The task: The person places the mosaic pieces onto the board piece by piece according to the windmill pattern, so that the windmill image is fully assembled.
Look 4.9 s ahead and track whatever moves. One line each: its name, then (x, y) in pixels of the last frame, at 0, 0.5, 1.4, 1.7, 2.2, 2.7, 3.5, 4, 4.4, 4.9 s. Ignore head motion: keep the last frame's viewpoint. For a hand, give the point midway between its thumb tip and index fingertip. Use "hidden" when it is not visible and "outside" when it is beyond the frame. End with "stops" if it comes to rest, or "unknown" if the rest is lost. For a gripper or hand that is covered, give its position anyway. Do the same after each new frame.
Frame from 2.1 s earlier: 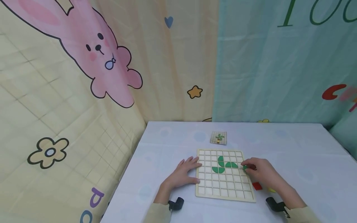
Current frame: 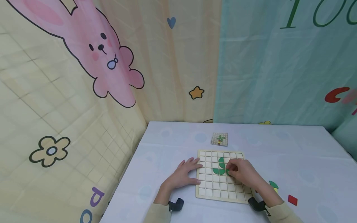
right hand: (227, 172) (228, 173) (228, 172) (231, 171) (241, 170) (254, 172) (269, 180) (270, 183) stops

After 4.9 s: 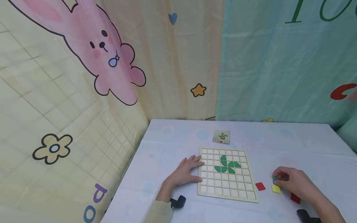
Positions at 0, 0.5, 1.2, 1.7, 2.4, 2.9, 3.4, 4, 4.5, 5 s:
green quarter-circle mosaic piece: (276, 180) (274, 177) (263, 172) (252, 173) (242, 175) (237, 173) (233, 176) stops
right hand: (273, 181) (272, 178) (262, 173) (251, 174) (241, 175) (237, 174) (234, 176) stops

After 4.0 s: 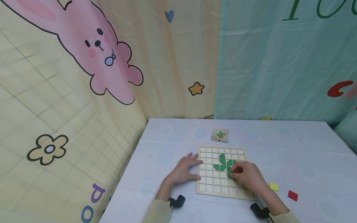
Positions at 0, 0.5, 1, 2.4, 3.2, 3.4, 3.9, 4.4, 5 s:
right hand: (231, 175) (230, 176) (230, 175) (242, 172) (255, 181) (256, 184) (257, 187) (259, 186) (260, 183)

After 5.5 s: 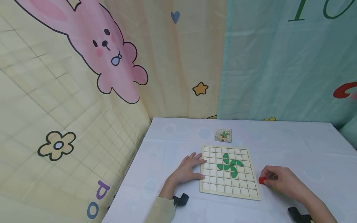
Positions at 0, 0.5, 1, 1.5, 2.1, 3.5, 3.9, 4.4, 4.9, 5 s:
red square mosaic piece: (263, 180) (260, 177) (257, 175) (250, 171) (241, 170) (228, 174) stops
right hand: (264, 182) (260, 179) (256, 177) (249, 173) (240, 170) (227, 174) stops

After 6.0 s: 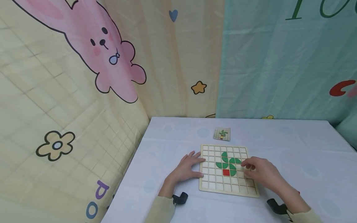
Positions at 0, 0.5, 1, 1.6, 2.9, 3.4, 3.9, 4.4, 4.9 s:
yellow square mosaic piece: (276, 183) (276, 183) (276, 183) (276, 183) (275, 182) (274, 180) (267, 175) (257, 171) (249, 170)
right hand: (243, 171) (251, 173) (260, 177) (272, 183) (273, 186) (271, 184) (265, 178) (254, 173) (246, 172)

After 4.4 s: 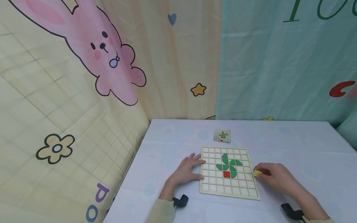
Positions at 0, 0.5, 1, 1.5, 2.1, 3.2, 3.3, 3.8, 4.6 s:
yellow square mosaic piece: (258, 173) (249, 172) (241, 172) (236, 173) (231, 177) (229, 181) stops
right hand: (255, 175) (247, 174) (239, 173) (233, 174) (228, 177) (226, 180) (226, 180) (227, 180) (235, 175)

